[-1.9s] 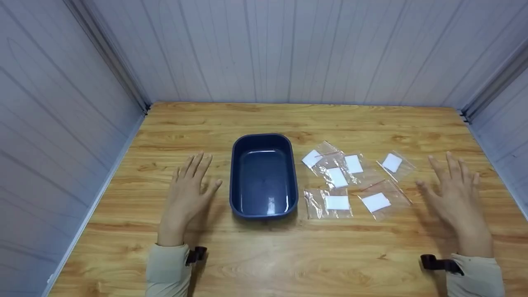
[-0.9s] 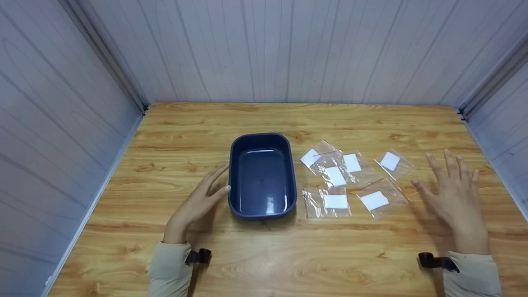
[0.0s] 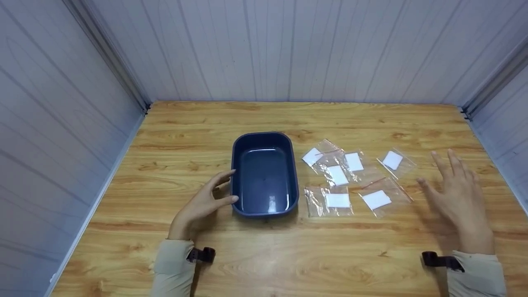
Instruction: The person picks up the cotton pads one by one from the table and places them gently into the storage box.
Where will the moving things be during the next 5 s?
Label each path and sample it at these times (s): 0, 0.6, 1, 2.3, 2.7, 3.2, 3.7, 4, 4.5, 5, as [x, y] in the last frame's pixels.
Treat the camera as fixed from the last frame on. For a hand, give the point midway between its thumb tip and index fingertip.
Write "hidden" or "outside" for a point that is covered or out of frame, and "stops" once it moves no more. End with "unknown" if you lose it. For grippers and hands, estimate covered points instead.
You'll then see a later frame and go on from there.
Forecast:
right hand: [424, 163] [427, 159] [428, 154] [387, 193] [383, 197] [382, 198] [386, 195] [386, 195] [389, 195] [392, 192]

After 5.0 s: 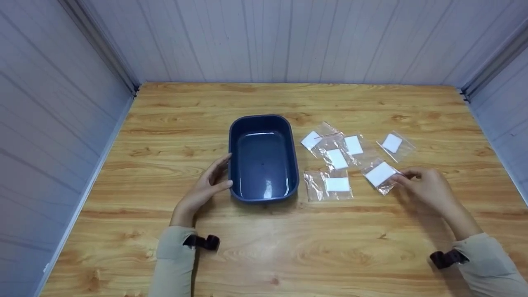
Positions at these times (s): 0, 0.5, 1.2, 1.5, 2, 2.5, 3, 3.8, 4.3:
cotton pad in clear zip bag: [381, 175] [376, 166] [347, 164] [332, 164] [321, 167] [309, 166] [292, 168] [272, 170] [274, 174]
right hand: [392, 175] [388, 169] [358, 165] [344, 166] [333, 167] [320, 166] [304, 167] [283, 167] [278, 165]

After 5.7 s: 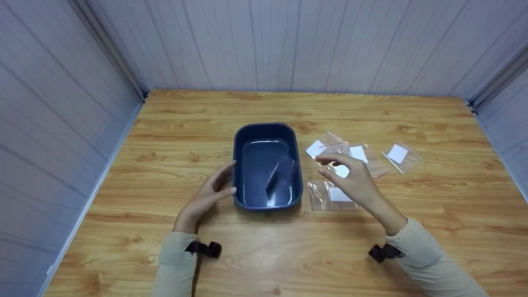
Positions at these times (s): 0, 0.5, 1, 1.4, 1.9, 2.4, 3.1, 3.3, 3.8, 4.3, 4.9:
cotton pad in clear zip bag: [333, 195] [333, 195] [333, 195] [333, 195] [333, 195] [327, 194] [326, 193] [326, 193] [327, 189] [331, 183] [324, 173]
right hand: [314, 163] [323, 169] [323, 177] [322, 184] [320, 193] [319, 195] [316, 194] [316, 194] [321, 188] [323, 181] [317, 175]

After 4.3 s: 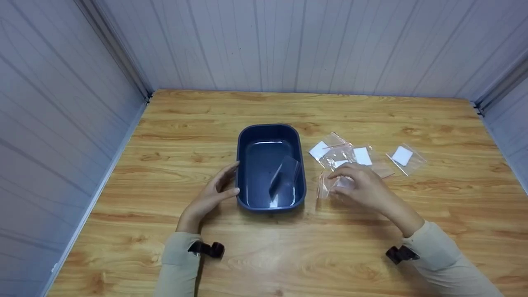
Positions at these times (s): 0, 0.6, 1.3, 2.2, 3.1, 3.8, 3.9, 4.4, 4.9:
cotton pad in clear zip bag: [335, 185] [329, 175] [306, 174] [277, 177] [266, 178] [262, 180] stops
right hand: [327, 183] [321, 177] [298, 175] [269, 177] [258, 178] [259, 173] [261, 171] [276, 164] [292, 161]

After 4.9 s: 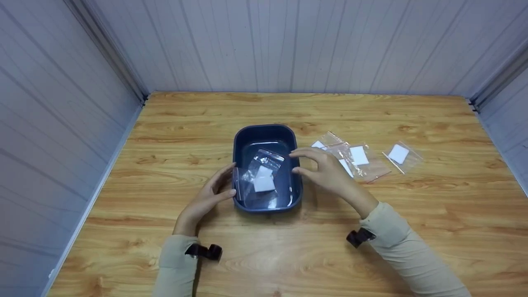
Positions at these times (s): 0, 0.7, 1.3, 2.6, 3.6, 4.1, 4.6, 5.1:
cotton pad in clear zip bag: [344, 167] [344, 167] [344, 167] [340, 167] [336, 166] [336, 164] [333, 159] [332, 153]
right hand: [289, 161] [313, 155] [324, 154] [323, 148] [322, 150] [326, 144] [328, 141] [332, 134]

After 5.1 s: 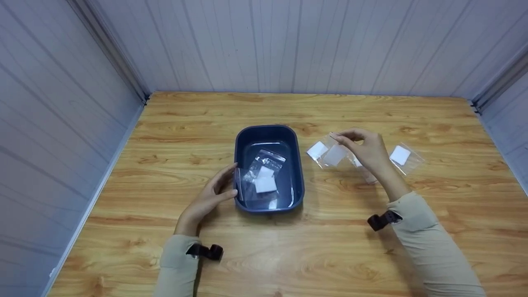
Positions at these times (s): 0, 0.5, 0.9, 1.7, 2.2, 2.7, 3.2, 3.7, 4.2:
cotton pad in clear zip bag: [334, 154] [328, 154] [314, 159] [288, 173] [279, 186] [277, 191] [270, 191] stops
right hand: [334, 135] [328, 134] [313, 139] [281, 154] [271, 169] [267, 175] [266, 174] [275, 164] [293, 149]

